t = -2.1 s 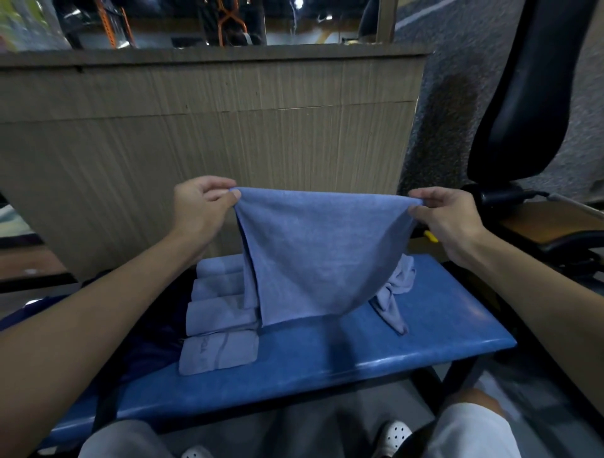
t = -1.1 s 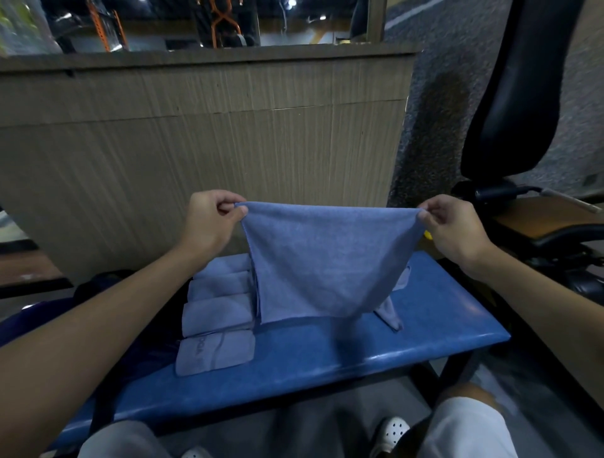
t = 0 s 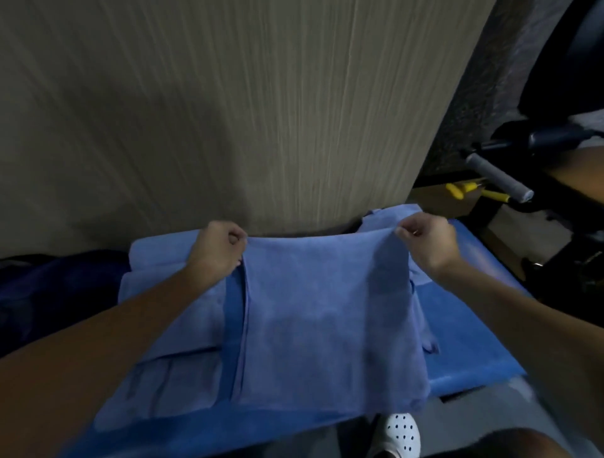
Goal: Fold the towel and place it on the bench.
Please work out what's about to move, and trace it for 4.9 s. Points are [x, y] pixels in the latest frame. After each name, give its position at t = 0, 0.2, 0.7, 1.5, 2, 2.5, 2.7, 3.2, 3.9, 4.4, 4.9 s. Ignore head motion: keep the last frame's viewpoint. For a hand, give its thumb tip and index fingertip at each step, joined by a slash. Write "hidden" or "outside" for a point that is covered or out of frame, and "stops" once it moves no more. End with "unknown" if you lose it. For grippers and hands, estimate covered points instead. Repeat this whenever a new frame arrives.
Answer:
light blue towel: [328, 321] [328, 324] [335, 332] [336, 327] [331, 329] [331, 329] [335, 331] [345, 341] [346, 321] [325, 271] [324, 232]
left hand: [240, 239]/[246, 244] [239, 241]/[246, 238] [276, 380]/[275, 378] [206, 395]/[231, 390] [227, 412]/[235, 404] [193, 436]/[221, 418] [246, 415]/[237, 413] [269, 409]/[244, 419] [247, 336]/[239, 337] [199, 216]/[188, 215] [190, 216]/[178, 214]
right hand: [399, 229]/[397, 234] [390, 226]/[391, 228] [422, 362]/[431, 379] [423, 363]/[429, 360] [411, 398]/[420, 405] [410, 398]/[423, 399] [417, 395]/[428, 401] [437, 404]/[442, 410] [453, 323]/[464, 335] [471, 193]/[463, 196] [452, 212]/[456, 211]

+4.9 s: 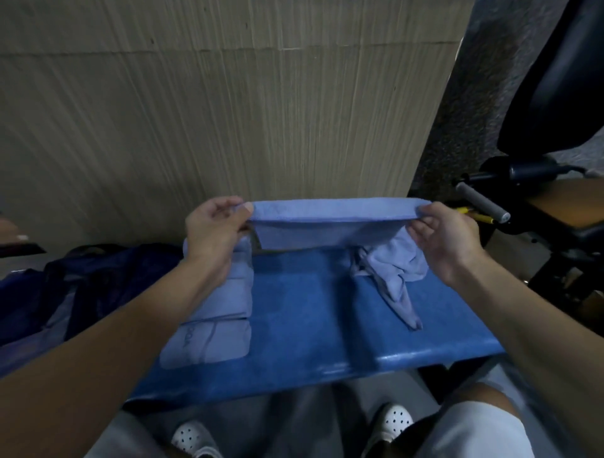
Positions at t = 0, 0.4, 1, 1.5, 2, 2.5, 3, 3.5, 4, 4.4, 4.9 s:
light blue towel: [332, 223] [331, 337] [331, 335] [326, 321] [326, 316] [328, 314] [318, 314] [319, 314] [323, 312] [320, 312] [316, 314]
left hand: [249, 205]/[243, 203] [254, 349]/[256, 346] [253, 322]/[241, 344] [260, 292]/[251, 291] [261, 286]/[256, 288] [288, 282]/[288, 264] [354, 327]/[356, 297] [364, 329]/[366, 299] [377, 281]/[372, 297] [342, 290]/[338, 298] [334, 291]/[328, 275]
right hand: [417, 209]/[419, 208] [419, 338]/[414, 331] [409, 321]/[410, 327] [378, 284]/[381, 287] [380, 279]/[386, 280] [380, 279]/[391, 273] [382, 324]/[399, 330] [379, 318]/[392, 323] [373, 328]/[377, 296] [352, 333]/[357, 308] [353, 326]/[343, 323]

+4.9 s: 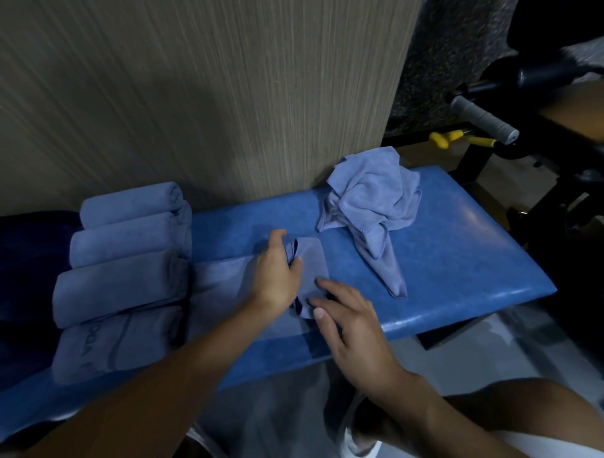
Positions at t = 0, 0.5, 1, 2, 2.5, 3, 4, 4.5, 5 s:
light blue towel: [272, 291] [270, 289] [283, 285] [287, 292] [275, 293] [272, 290] [277, 282] [282, 296] [285, 308]
left hand: [296, 257]/[288, 236] [306, 309]/[298, 260] [321, 299]/[309, 252] [299, 241]/[284, 245] [274, 262]/[261, 248] [274, 319]/[267, 271] [252, 292]/[245, 240] [247, 295]/[261, 267] [259, 307]/[265, 286]
right hand: [318, 307]/[308, 300] [318, 294]/[334, 274] [331, 286]/[358, 261] [306, 312]/[307, 272] [290, 310]/[299, 282] [289, 297]/[314, 271] [288, 302]/[304, 257] [309, 311]/[302, 278] [307, 300]/[306, 288]

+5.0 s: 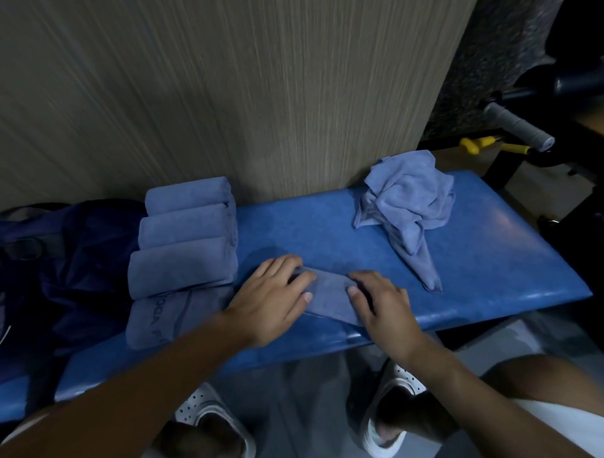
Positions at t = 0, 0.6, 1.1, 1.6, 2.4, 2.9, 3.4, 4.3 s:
light blue towel: [327, 295] [329, 295] [328, 297] [215, 293] [131, 323] [139, 326] [142, 321] [137, 320]
left hand: [305, 292]/[308, 275] [312, 295]/[312, 268] [322, 307]/[301, 277] [219, 277]/[204, 265] [140, 315]/[132, 286] [158, 331]/[167, 300] [166, 325]/[167, 283] [162, 323]/[168, 273]
right hand: [350, 287]/[345, 278] [339, 291]/[362, 261] [344, 300]/[359, 279] [276, 277]/[275, 270] [204, 292]/[215, 300] [193, 317]/[207, 283] [199, 322]/[207, 275] [196, 317]/[203, 255]

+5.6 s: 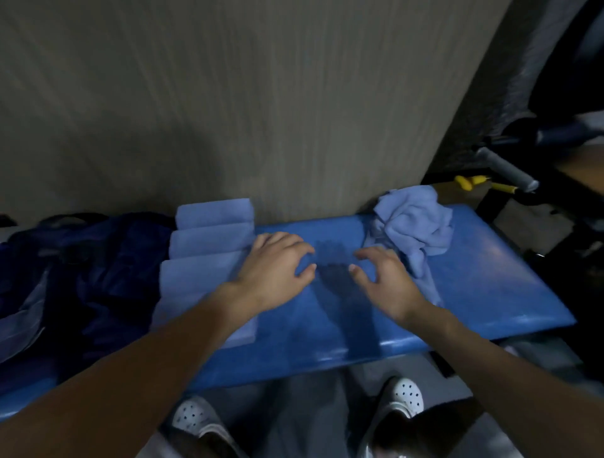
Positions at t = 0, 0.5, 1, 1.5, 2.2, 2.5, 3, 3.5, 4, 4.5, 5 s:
light blue towel: [412, 222] [411, 227] [418, 229] [423, 216] [393, 261] [368, 264] [346, 252] [339, 236] [339, 250] [362, 224] [364, 217]
left hand: [316, 263]/[311, 252] [392, 238]/[383, 249] [406, 217]/[411, 213] [383, 146]/[399, 140] [394, 201]/[373, 195] [361, 174]/[362, 164] [296, 141]/[306, 134] [246, 137]/[247, 132] [238, 164]/[237, 151] [240, 121]/[232, 115] [238, 119]/[231, 101]
right hand: [349, 267]/[354, 258] [428, 263]/[432, 271] [436, 246]/[433, 242] [461, 192]/[460, 207] [431, 182]/[427, 184] [401, 275]/[400, 283] [411, 234]/[394, 227] [462, 180]/[486, 169] [441, 208]/[445, 178] [508, 135]/[523, 123] [514, 137]/[518, 114]

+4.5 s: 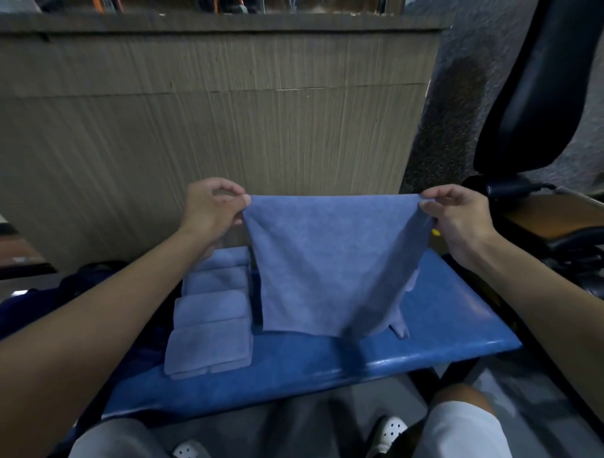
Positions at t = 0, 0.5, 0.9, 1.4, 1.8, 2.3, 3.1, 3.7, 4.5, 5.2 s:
light blue towel: [332, 263] [334, 258] [328, 268] [334, 254] [331, 259] [335, 263] [338, 307] stops
left hand: [248, 197]/[244, 194] [247, 196]/[244, 187] [245, 194]/[241, 190] [245, 194]/[250, 187] [241, 185]/[247, 189] [242, 194]/[250, 198] [277, 246]/[279, 254] [296, 321]/[297, 324] [279, 333]/[276, 343] [279, 340]/[279, 346]
right hand: [419, 203]/[423, 197] [423, 205]/[422, 191] [419, 202]/[421, 196] [431, 197]/[430, 196] [434, 197]/[432, 198] [445, 201]/[441, 207] [395, 242]/[394, 249] [407, 326]/[414, 337] [397, 335]/[403, 343] [394, 354]/[405, 362]

